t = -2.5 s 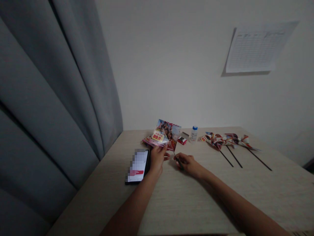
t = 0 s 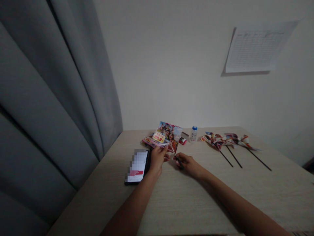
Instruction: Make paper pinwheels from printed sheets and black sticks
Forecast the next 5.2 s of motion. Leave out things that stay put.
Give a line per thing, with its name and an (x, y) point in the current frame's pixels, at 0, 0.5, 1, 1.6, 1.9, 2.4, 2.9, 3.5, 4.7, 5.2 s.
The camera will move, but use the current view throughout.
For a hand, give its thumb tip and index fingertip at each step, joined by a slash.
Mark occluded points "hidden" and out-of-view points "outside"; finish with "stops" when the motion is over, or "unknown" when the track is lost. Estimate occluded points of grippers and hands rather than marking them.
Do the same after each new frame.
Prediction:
scissors: (176, 157) (177, 157) (177, 156) (176, 156) (176, 156) (177, 156) (176, 156) (177, 156) (179, 158) (185, 152)
right hand: (175, 163)/(175, 161) (175, 162)/(175, 160) (175, 162)/(175, 160) (175, 161)/(175, 160) (176, 161)/(175, 160) (175, 161)/(175, 159) (175, 160)/(175, 159) (175, 160)/(175, 160) (177, 162)/(175, 160) (185, 155)/(181, 152)

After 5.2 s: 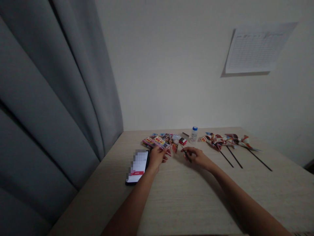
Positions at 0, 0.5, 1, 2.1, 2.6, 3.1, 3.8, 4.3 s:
printed paper square: (166, 144) (175, 147) (175, 146) (178, 139) (176, 142) (177, 140) (177, 140) (177, 143)
scissors: (185, 152) (193, 142) (191, 145) hidden hidden (189, 146) stops
left hand: (168, 147)/(167, 148) (172, 154)/(171, 153) (171, 153)/(169, 153) (178, 154)/(177, 154) (174, 150)/(171, 152) (175, 151)/(174, 152) (177, 153)/(174, 154) (175, 149)/(174, 152)
right hand: (185, 156)/(181, 152) (193, 147)/(191, 141) (192, 152)/(190, 145) unknown

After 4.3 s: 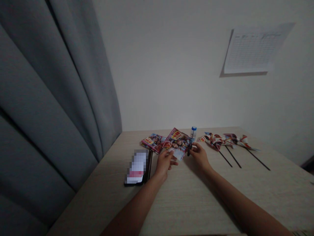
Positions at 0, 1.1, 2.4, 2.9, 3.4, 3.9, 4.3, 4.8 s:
printed paper square: (177, 143) (166, 137) (163, 136) stops
scissors: (190, 146) (186, 151) (179, 160) stops
left hand: (175, 150)/(174, 152) (170, 149)/(167, 151) (167, 147)/(164, 149) stops
right hand: (187, 149)/(190, 144) (184, 152)/(184, 155) (180, 166)/(177, 165) (180, 167)/(177, 164) (179, 167)/(178, 165) stops

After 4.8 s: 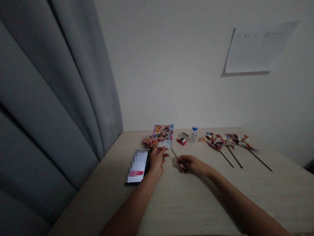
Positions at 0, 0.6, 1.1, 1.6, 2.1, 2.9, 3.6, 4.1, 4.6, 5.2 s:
printed paper square: (163, 136) (164, 136) (165, 137) (165, 137) (166, 137) (167, 138) (167, 138) (167, 138) (170, 138) (170, 138)

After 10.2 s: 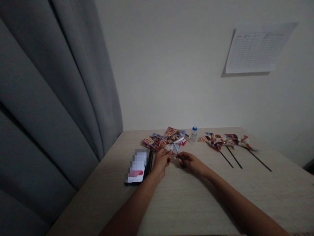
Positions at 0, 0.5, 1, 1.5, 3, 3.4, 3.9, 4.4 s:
printed paper square: (173, 140) (174, 140) (174, 140) (174, 140) (168, 143) (171, 145) (177, 147) (177, 148)
scissors: (179, 155) (179, 155) (178, 155) (178, 155) (182, 157) (187, 151) (191, 147) (190, 149)
right hand: (178, 160)/(176, 159) (178, 160)/(177, 159) (178, 160)/(177, 160) (179, 160)/(177, 160) (181, 162)/(180, 162) (186, 154)/(184, 153) (192, 151)/(190, 144) (192, 156)/(189, 148)

